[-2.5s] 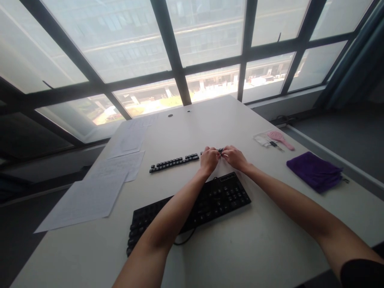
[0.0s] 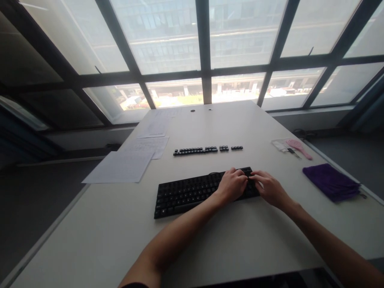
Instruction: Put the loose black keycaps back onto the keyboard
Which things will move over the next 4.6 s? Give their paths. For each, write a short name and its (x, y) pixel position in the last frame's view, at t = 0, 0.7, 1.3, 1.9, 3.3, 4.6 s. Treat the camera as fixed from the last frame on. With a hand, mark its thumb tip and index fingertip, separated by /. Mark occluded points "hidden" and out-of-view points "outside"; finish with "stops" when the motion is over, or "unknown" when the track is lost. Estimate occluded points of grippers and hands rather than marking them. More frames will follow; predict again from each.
black keycap: (175, 154) (175, 154) (172, 157) (156, 192) (157, 195) hidden
black keycap: (178, 154) (178, 154) (174, 156) (161, 192) (162, 194) hidden
left hand: (247, 181)/(247, 180) (170, 157)/(171, 154) (173, 157)/(174, 157) (157, 192)/(158, 191) (159, 194)/(161, 198) (180, 157)/(181, 157)
right hand: (256, 181)/(248, 179) (181, 157)/(180, 157) (174, 156)/(175, 159) (163, 193)/(160, 196) (162, 196)/(162, 200) (181, 156)/(181, 160)

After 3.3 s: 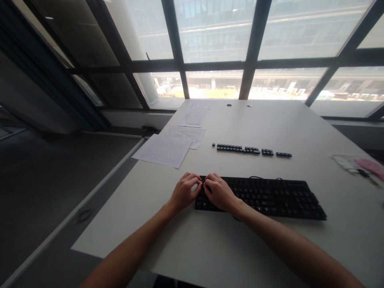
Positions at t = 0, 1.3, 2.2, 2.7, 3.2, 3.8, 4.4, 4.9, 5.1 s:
black keycap: (218, 149) (219, 148) (211, 181) (211, 182) (210, 183) hidden hidden hidden hidden
black keycap: (221, 149) (221, 149) (215, 181) (214, 183) (214, 183) hidden hidden hidden hidden
black keycap: (225, 150) (225, 150) (225, 150) (225, 150) (225, 150) (225, 150) (224, 149) (220, 153) (217, 169)
black keycap: (228, 150) (228, 150) (228, 150) (228, 150) (228, 150) (228, 150) (227, 149) (228, 156) (225, 171)
left hand: (201, 183)/(203, 187) (218, 150)/(219, 151) (210, 183)/(211, 184) (211, 183)/(210, 188) (210, 182)/(206, 189) (219, 154)/(222, 152) (225, 151)/(227, 151) (220, 155)/(221, 154) (218, 170)/(219, 168)
right hand: (204, 185)/(203, 190) (221, 150)/(219, 153) (215, 183)/(213, 185) (214, 185)/(212, 190) (213, 186)/(214, 191) (233, 152)/(229, 151) (228, 150)/(225, 152) (228, 157)/(226, 158) (226, 171)/(224, 173)

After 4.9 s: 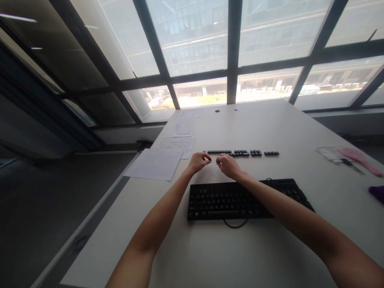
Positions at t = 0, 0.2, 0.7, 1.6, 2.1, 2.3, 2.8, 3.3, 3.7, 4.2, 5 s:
black keycap: (210, 160) (207, 177) (210, 192) (211, 192) (211, 192) hidden hidden hidden hidden hidden hidden
black keycap: (218, 162) (215, 178) (213, 191) (214, 192) (214, 192) hidden hidden hidden hidden hidden hidden
black keycap: (221, 156) (221, 156) (221, 156) (221, 156) (221, 156) (221, 156) (222, 154) (215, 172) (220, 191) stops
black keycap: hidden (224, 155) (224, 155) (224, 155) (224, 155) (224, 155) (226, 153) (222, 160) (224, 187) (224, 190) (224, 190)
left hand: (210, 162)/(212, 161) (208, 178)/(209, 176) (209, 193)/(212, 194) (211, 195)/(214, 196) (210, 194)/(212, 195) (211, 177)/(213, 175) (221, 158)/(224, 156) (216, 175)/(218, 173) (219, 193)/(221, 190) (219, 193)/(223, 192) (219, 193)/(222, 193)
right hand: (218, 163)/(216, 165) (216, 178)/(214, 180) (216, 193)/(213, 196) (216, 194)/(214, 199) (216, 196)/(214, 199) (224, 176)/(220, 176) (226, 154)/(225, 156) (223, 160)/(222, 163) (225, 188)/(224, 189) (225, 192)/(223, 196) (227, 192)/(223, 198)

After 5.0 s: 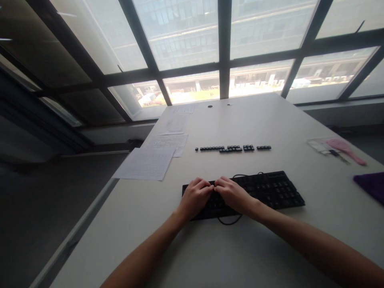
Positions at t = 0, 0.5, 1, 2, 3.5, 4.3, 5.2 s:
black keycap: (221, 151) (221, 151) (221, 151) (219, 160) (221, 185) (222, 186) hidden
black keycap: (224, 151) (224, 151) (224, 151) (223, 157) (226, 185) (226, 186) hidden
left hand: (212, 190)/(215, 190) (212, 192)/(215, 190) (208, 178)/(211, 176) (219, 161)/(220, 159) (220, 187)/(224, 187) (221, 189)/(225, 189) (225, 157)/(226, 154)
right hand: (220, 189)/(215, 195) (220, 194)/(215, 194) (225, 174)/(220, 174) (223, 158)/(221, 160) (226, 187)/(225, 190) (228, 189)/(226, 193) (237, 154)/(233, 154)

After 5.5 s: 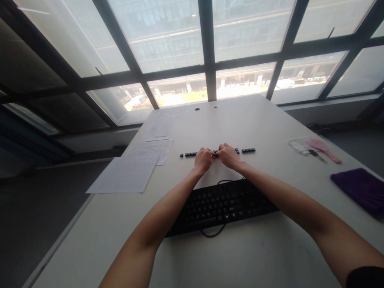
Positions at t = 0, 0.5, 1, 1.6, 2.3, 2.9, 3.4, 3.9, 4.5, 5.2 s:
black keycap: (213, 155) (213, 166) (215, 195) (215, 194) hidden hidden hidden hidden hidden hidden
black keycap: (217, 154) (218, 167) (219, 193) (218, 194) hidden hidden hidden hidden hidden hidden
black keycap: (220, 155) (220, 155) (220, 155) (220, 155) (220, 155) (220, 155) (221, 170) (223, 190) stops
wide black keycap: (225, 155) (225, 155) (225, 155) (225, 155) (225, 155) (224, 155) (227, 165) (231, 188) (230, 190) (229, 191)
left hand: (214, 156)/(216, 156) (213, 167)/(215, 167) (215, 196)/(219, 197) (216, 196)/(217, 199) (215, 176)/(216, 174) (220, 155)/(221, 156) (221, 170)/(222, 170) (224, 192)/(227, 193) (225, 193)/(228, 196) (225, 196)/(227, 198)
right hand: (218, 155)/(218, 158) (220, 168)/(218, 169) (220, 193)/(219, 197) (221, 195)/(219, 201) (225, 178)/(222, 179) (226, 154)/(225, 158) (229, 166)/(227, 169) (233, 190)/(231, 192) (233, 190)/(229, 195) (231, 196)/(229, 195)

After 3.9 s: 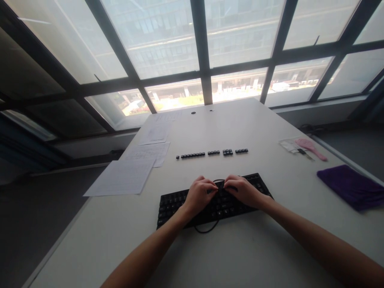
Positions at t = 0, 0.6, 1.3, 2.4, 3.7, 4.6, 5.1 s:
black keycap: (224, 154) (224, 154) (224, 154) (226, 154) (225, 168) (225, 172) (225, 174)
black keycap: (228, 154) (228, 154) (228, 154) (229, 154) (238, 166) (238, 168) (237, 170)
left hand: (218, 190)/(220, 191) (219, 191)/(221, 194) (219, 194)/(221, 196) (225, 156)/(226, 159) (226, 170)/(229, 163) (225, 174)/(229, 167) (227, 179)/(228, 173)
right hand: (226, 188)/(224, 191) (225, 188)/(222, 193) (224, 194)/(223, 193) (228, 156)/(228, 160) (239, 168)/(236, 166) (239, 169)/(237, 169) (238, 170)/(236, 171)

